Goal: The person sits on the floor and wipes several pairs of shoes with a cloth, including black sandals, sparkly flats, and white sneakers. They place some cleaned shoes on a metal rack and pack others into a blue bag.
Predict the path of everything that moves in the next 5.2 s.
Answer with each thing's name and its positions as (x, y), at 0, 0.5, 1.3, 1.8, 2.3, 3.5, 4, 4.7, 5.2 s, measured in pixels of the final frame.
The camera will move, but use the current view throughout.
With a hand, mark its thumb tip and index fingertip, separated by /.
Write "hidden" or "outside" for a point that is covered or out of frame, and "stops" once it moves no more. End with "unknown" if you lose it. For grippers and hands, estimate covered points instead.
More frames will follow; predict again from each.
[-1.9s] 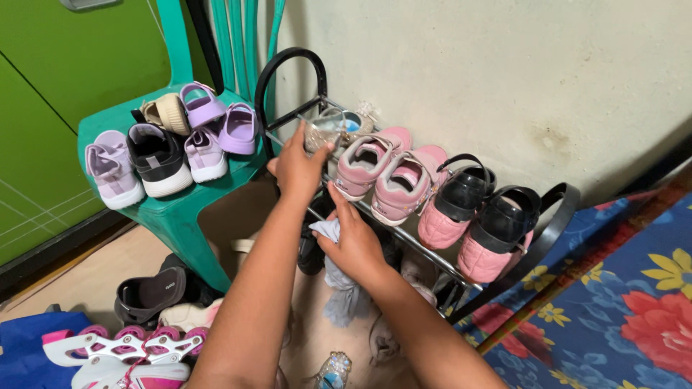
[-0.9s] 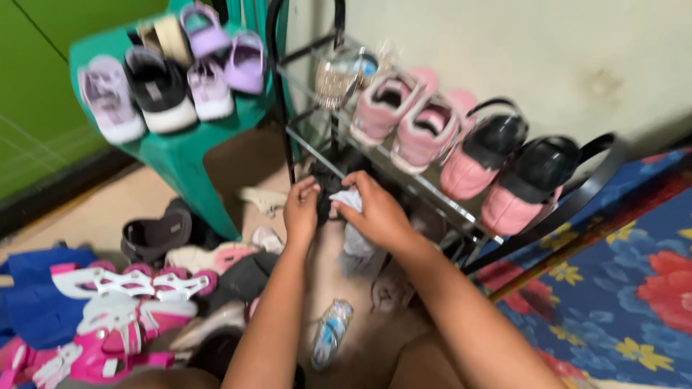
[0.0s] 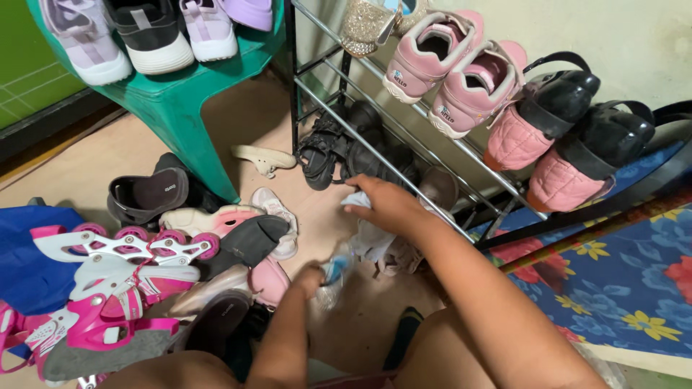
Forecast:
sparkly silver flat shoe: (334, 276) (323, 214) outside (67, 284) hidden hidden hidden hidden hidden
light grey cloth: (371, 232) (376, 207) (350, 248) (275, 297) (316, 260) (328, 176) (308, 273) (338, 238) (339, 295)
left hand: (322, 277)/(327, 261) (302, 195)/(314, 185) (310, 195)/(322, 175) (194, 170)/(241, 165) (280, 190)/(277, 159) (321, 232)/(283, 152) (303, 257)/(314, 178) (227, 177)/(247, 170) (244, 184)/(243, 173)
right hand: (347, 211)/(348, 182) (371, 169)/(395, 128) (376, 170)/(369, 134) (306, 246)/(279, 230) (317, 188)/(300, 173) (340, 194)/(332, 177) (331, 191)/(319, 167) (349, 158)/(347, 151) (294, 205)/(290, 175)

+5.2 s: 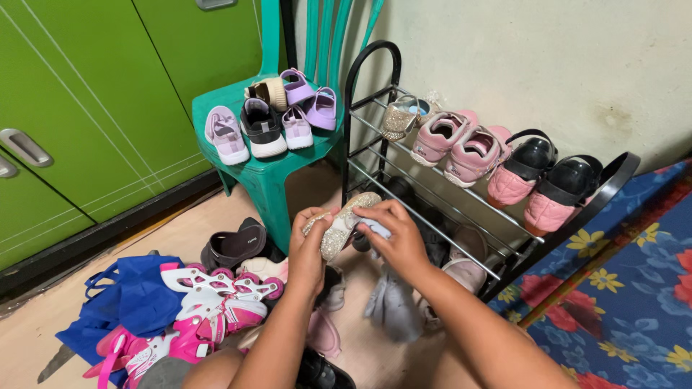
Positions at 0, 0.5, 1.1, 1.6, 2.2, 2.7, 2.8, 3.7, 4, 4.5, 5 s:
sparkly silver flat shoe: (343, 223) (340, 221) (347, 218) (356, 220) (351, 243) (340, 199) (349, 190) (389, 178) (377, 144) (374, 100) (381, 97)
light grey cloth: (391, 297) (365, 281) (373, 287) (387, 273) (377, 291) (385, 245) (373, 263) (389, 248) (405, 255) (401, 217) (398, 218)
left hand: (325, 218)/(323, 212) (323, 215)/(319, 211) (338, 217)/(326, 214) (349, 220)/(336, 214) (368, 239)/(352, 220) (294, 211)/(319, 205) (311, 212)/(337, 202) (366, 213)/(351, 194) (351, 171)/(348, 162) (352, 107)/(352, 107) (359, 98)/(359, 101)
right hand: (359, 230)/(357, 210) (361, 234)/(362, 218) (367, 226)/(367, 221) (367, 231)/(369, 227) (369, 232)/(362, 222) (418, 190)/(408, 190) (370, 219)/(365, 206) (378, 215)/(383, 204) (401, 190)/(407, 166) (398, 176)/(410, 152) (394, 178)/(404, 155)

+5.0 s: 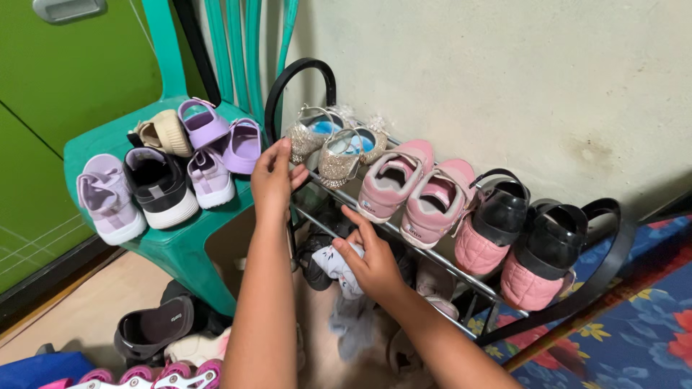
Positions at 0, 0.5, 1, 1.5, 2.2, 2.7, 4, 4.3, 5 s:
light grey cloth: (347, 294) (352, 287) (338, 288) (326, 286) (246, 353) outside outside outside (327, 344)
pink and white roller skate: (151, 379) (151, 379) (151, 379) (151, 379) (151, 379) (151, 379) (151, 379) outside outside
left hand: (284, 141)/(287, 141) (306, 157)/(280, 137) (296, 184)/(291, 185) (328, 252)/(335, 250) (235, 312)/(246, 300) (242, 383)/(247, 381) outside outside outside
right hand: (337, 243)/(347, 209) (337, 245)/(343, 215) (340, 233)/(343, 244) (345, 230)/(340, 231) (246, 360)/(238, 303) (312, 359)/(300, 357) (237, 386)/(245, 353) outside/(261, 354) (340, 305)/(344, 298)

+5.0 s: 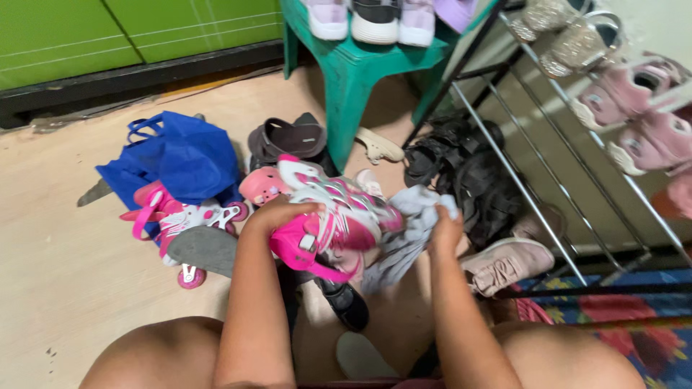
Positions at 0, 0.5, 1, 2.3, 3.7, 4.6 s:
light grey cloth: (409, 230) (436, 247) (421, 228) (390, 221) (363, 250) (376, 238)
pink and white roller skate: (330, 219) (395, 278) (378, 277) stops
pink and cream clog: (263, 187) (263, 187) (263, 187) (279, 164) (326, 187) (363, 216)
blue fabric bag: (173, 162) (173, 162) (173, 162) (173, 162) (176, 160) (296, 116)
left hand: (318, 211)/(305, 205) (398, 277)/(380, 240) (332, 201)/(332, 196) (274, 169)/(278, 176) (212, 178)/(207, 174) (227, 74)/(229, 50)
right hand: (438, 205)/(442, 202) (442, 223)/(447, 220) (424, 204)/(426, 198) (384, 209)/(385, 204) (363, 211)/(359, 211) (382, 199)/(385, 185)

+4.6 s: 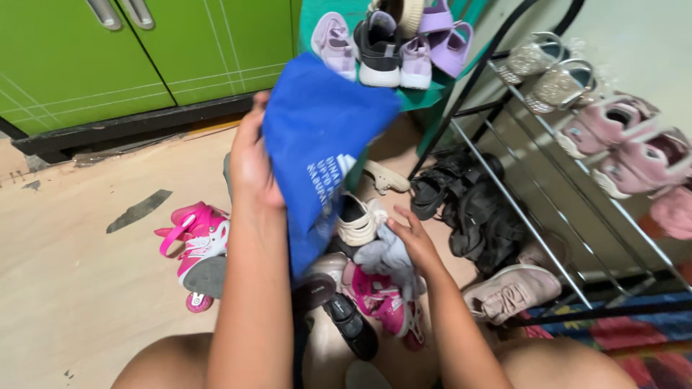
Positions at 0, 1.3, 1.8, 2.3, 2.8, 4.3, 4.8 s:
light grey cloth: (387, 259) (357, 259) (437, 246) (427, 295) (409, 291) stops
blue fabric bag: (317, 146) (323, 234) (325, 174) (354, 216) (382, 218) (305, 217) (270, 197)
left hand: (264, 112)/(266, 95) (316, 170)/(300, 169) (294, 119)/(276, 109) (322, 137)/(337, 141) (359, 148)/(347, 135) (217, 143)/(247, 130) (250, 174)/(267, 117)
right hand: (392, 223)/(395, 210) (335, 264)/(343, 253) (446, 199)/(455, 187) (404, 257)/(405, 251) (446, 207)/(454, 202) (369, 220)/(369, 176) (365, 202)/(371, 155)

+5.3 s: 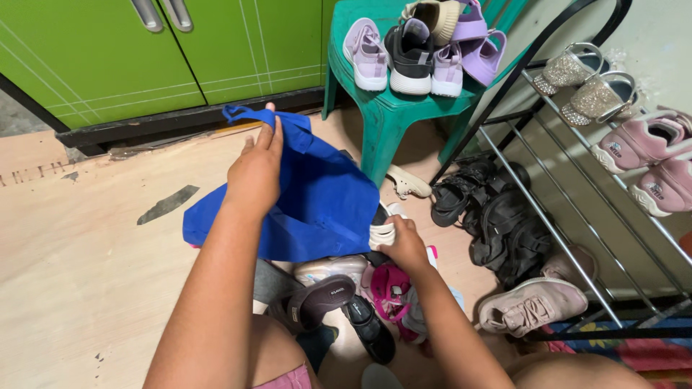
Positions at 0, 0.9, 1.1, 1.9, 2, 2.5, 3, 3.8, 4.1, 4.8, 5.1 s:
pink and cream clog: (382, 229) (318, 185) (292, 196) (292, 196) (292, 196) hidden hidden hidden hidden hidden hidden
pink and cream clog: hidden hidden hidden (372, 230) (372, 230) (378, 234) (378, 221) (320, 198) (290, 220) (305, 211) (277, 204)
blue fabric bag: (297, 197) (305, 207) (294, 208) (291, 199) (292, 199) (303, 208) (299, 210) (270, 222) (260, 212) (256, 209) (267, 192)
dark insole: (378, 258) (378, 258) (378, 258) (360, 262) (361, 263) (362, 253) stops
left hand: (263, 168)/(276, 116) (288, 184)/(315, 133) (268, 182)/(290, 134) (262, 173)/(262, 117) (266, 174)/(269, 119) (290, 203)/(309, 177) (289, 197)/(298, 164) (249, 206)/(280, 163) (247, 200)/(259, 157) (219, 181)/(232, 146) (200, 171)/(190, 128)
right hand: (379, 249)/(387, 221) (359, 211)/(365, 171) (372, 213)/(373, 194) (376, 282)/(381, 276) (379, 265)/(383, 265) (377, 223)/(380, 234) (370, 214)/(387, 204) (329, 192)/(341, 180) (299, 233)/(297, 210) (346, 219)/(336, 205) (341, 169)/(336, 169)

